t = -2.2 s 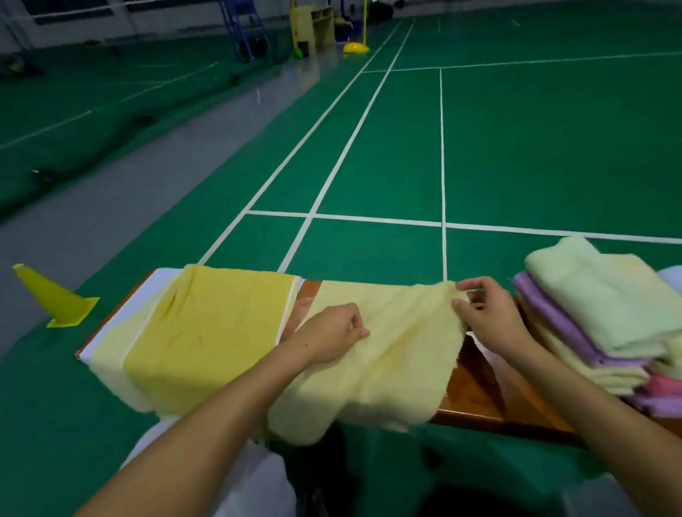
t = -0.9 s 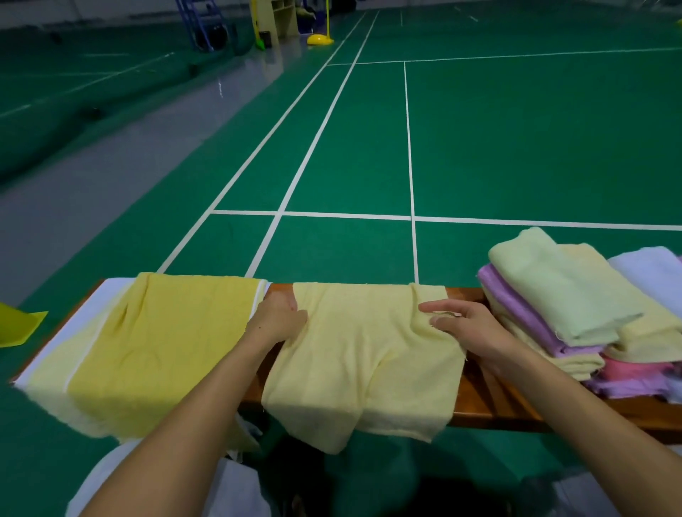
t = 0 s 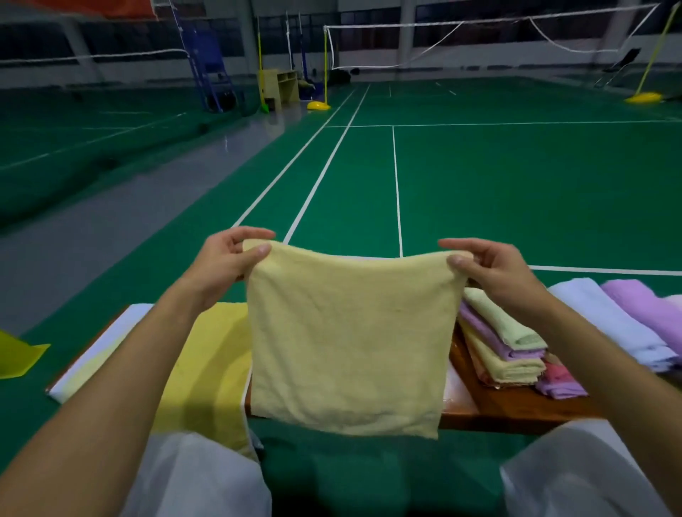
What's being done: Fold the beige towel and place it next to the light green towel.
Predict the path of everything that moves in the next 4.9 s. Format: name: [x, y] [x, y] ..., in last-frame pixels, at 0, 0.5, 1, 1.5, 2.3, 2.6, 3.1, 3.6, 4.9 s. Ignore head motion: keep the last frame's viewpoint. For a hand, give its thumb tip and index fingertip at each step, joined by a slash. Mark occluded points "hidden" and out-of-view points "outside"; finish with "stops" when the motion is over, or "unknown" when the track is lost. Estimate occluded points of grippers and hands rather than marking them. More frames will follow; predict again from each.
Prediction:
pale beige towel: [352, 341] [357, 291] [357, 290] [359, 330] [342, 372] [346, 374] [345, 374] [344, 379] [336, 363]
left hand: [270, 248]/[275, 238] [266, 212]/[264, 198] [255, 217]/[249, 219] [244, 218]/[240, 227] [291, 281]/[283, 288] [320, 297]/[314, 293] [374, 337]/[377, 332] [374, 353]/[382, 348] [354, 313]/[346, 312]
right hand: [451, 259]/[439, 246] [463, 228]/[460, 209] [463, 230]/[474, 230] [508, 231]/[501, 237] [418, 294]/[414, 290] [415, 323]/[420, 322] [408, 359]/[409, 359] [389, 360]/[379, 359] [390, 319]/[382, 310]

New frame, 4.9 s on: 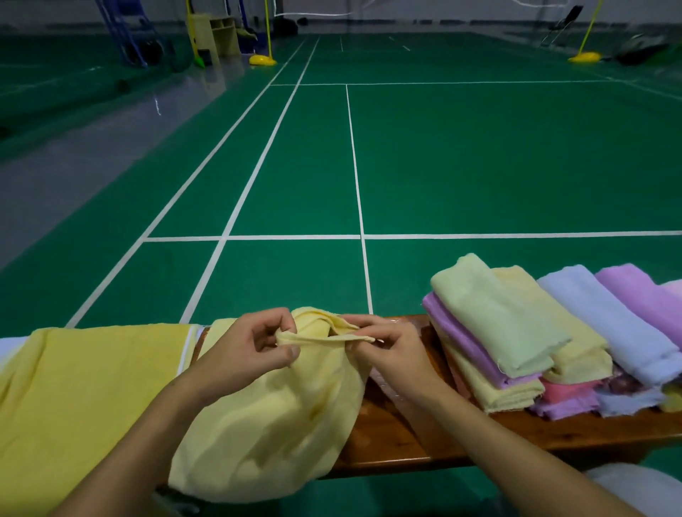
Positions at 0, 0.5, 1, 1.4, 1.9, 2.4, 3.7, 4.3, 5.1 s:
pale beige towel: [282, 410] [293, 388] [315, 297] [346, 368] [343, 408] [338, 406] [341, 389] stops
left hand: [299, 351]/[287, 351] [305, 309]/[268, 304] [255, 202]/[241, 190] [245, 196]/[247, 208] [296, 292]/[282, 301] [311, 314]/[298, 286] [313, 451]/[309, 435] [311, 417]/[308, 421] [304, 352]/[310, 341]
right hand: [352, 345]/[340, 335] [364, 306]/[354, 294] [351, 198]/[377, 216] [396, 209]/[412, 224] [346, 297]/[359, 301] [349, 298]/[357, 286] [366, 438]/[361, 414] [360, 404]/[361, 414] [373, 361]/[373, 349]

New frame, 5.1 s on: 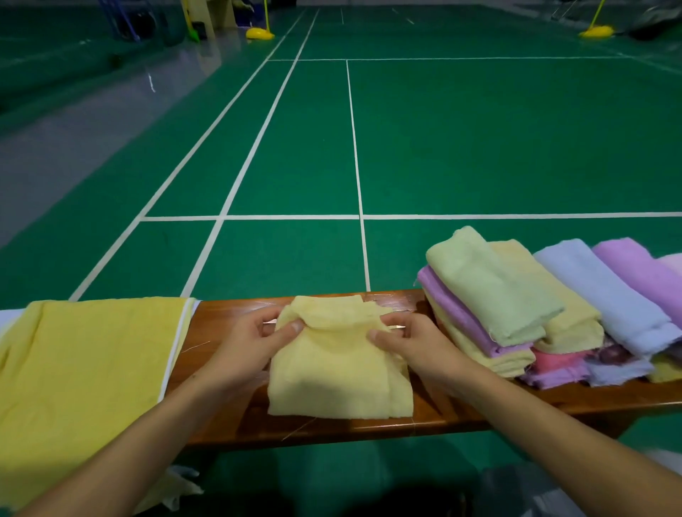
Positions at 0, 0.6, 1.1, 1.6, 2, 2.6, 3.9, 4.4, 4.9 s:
pale beige towel: [339, 360] [345, 346] [335, 346] [335, 341] [334, 332] [336, 351] [331, 354] [328, 357] [436, 297]
left hand: [299, 322]/[305, 312] [329, 333]/[331, 302] [324, 347]/[315, 309] [301, 400]/[309, 360] [294, 344]/[292, 344] [297, 326]/[286, 336] [333, 358]/[325, 338] [323, 355]/[329, 324] [425, 271]/[406, 239]
right hand: [367, 331]/[367, 321] [379, 305]/[376, 285] [347, 349]/[349, 315] [368, 378]/[361, 348] [371, 339]/[370, 339] [364, 318]/[377, 322] [357, 336]/[361, 318] [356, 340]/[355, 315] [506, 304]/[507, 267]

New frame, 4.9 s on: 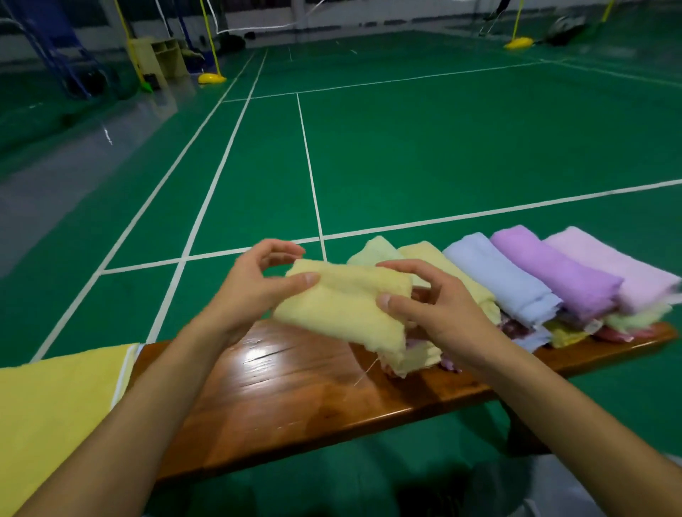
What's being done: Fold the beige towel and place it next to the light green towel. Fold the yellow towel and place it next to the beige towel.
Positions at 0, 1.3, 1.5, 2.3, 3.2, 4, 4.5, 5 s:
pale beige towel: [344, 304] [456, 269] stops
yellow towel with white trim: [53, 410] [53, 410] [53, 410] [11, 455] [126, 437] [249, 400] [236, 412] [197, 402]
left hand: [319, 282]/[305, 257] [379, 268]/[381, 260] [282, 318]/[281, 311] [9, 465]/outside [146, 347]/[150, 344] [194, 364]/[180, 357] [173, 352]/[172, 337] [91, 321]/[85, 298]
right hand: [383, 300]/[381, 269] [417, 279]/[416, 267] [313, 327]/[311, 316] [93, 430]/[109, 442] [220, 317]/[221, 322] [307, 347]/[301, 326] [303, 339]/[297, 327] [303, 291]/[298, 268]

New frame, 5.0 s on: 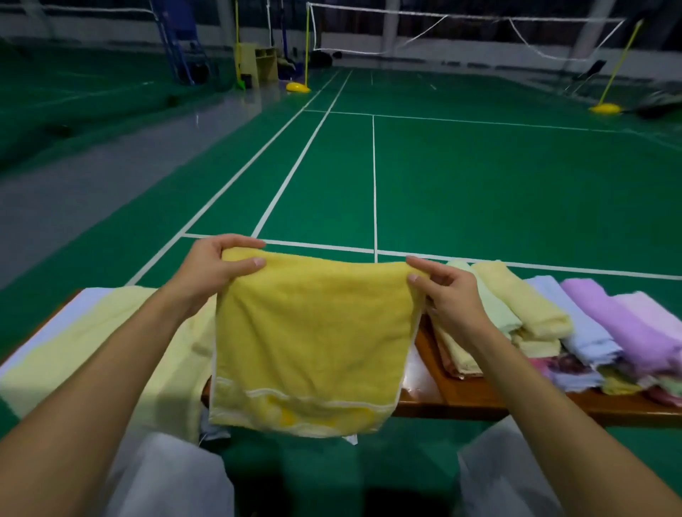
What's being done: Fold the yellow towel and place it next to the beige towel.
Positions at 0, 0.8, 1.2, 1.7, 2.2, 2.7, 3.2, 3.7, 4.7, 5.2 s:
yellow towel with white trim: [314, 341] [332, 334] [327, 328] [342, 327] [323, 365] [320, 360] [327, 359] [317, 365] [310, 354] [302, 348]
left hand: [266, 261]/[263, 244] [257, 245]/[254, 227] [246, 225]/[237, 227] [226, 226]/[222, 253] [252, 266]/[229, 286] [270, 278]/[261, 277] [326, 311]/[325, 311] [351, 348]/[365, 325] [333, 307]/[331, 305] [317, 295]/[315, 293]
right hand: [412, 280]/[409, 263] [424, 275]/[416, 261] [420, 270]/[421, 264] [460, 251]/[473, 277] [401, 278]/[411, 291] [385, 292]/[392, 294] [385, 344]/[394, 348] [363, 355]/[364, 333] [371, 334]/[372, 340] [351, 308]/[350, 305]

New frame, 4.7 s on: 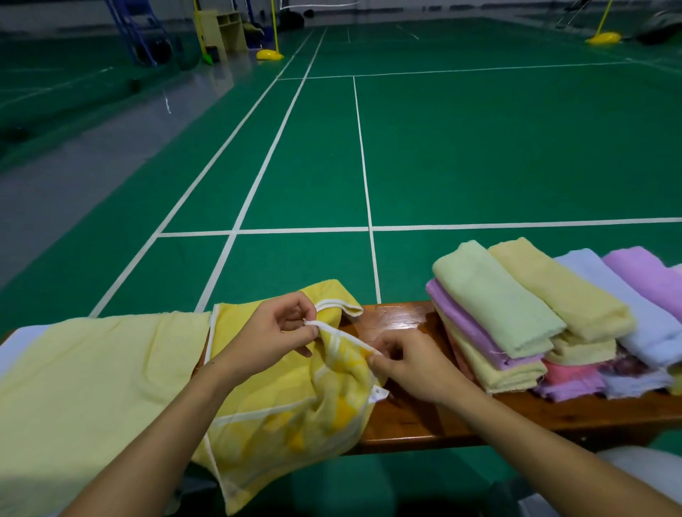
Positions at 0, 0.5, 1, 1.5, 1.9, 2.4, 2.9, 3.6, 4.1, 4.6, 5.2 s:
yellow towel with white trim: [293, 389] [282, 384] [284, 377] [330, 257] [348, 267] [346, 380] [346, 393] [340, 384] [340, 362] [337, 364] [340, 356]
left hand: [314, 329]/[311, 328] [291, 317]/[288, 315] [300, 307]/[272, 297] [270, 179]/[259, 164] [280, 178]/[269, 177] [298, 269]/[291, 270] [302, 272]/[298, 267] [318, 414]/[319, 381] [309, 409]/[292, 402] [298, 411]/[298, 402] [305, 400]/[302, 397]
right hand: [368, 355]/[370, 362] [338, 325]/[337, 321] [359, 292]/[353, 287] [376, 170]/[383, 182] [396, 162]/[407, 180] [359, 264]/[379, 283] [362, 267]/[370, 261] [356, 421]/[355, 396] [349, 391]/[350, 362] [353, 395]/[347, 389] [370, 407]/[371, 394]

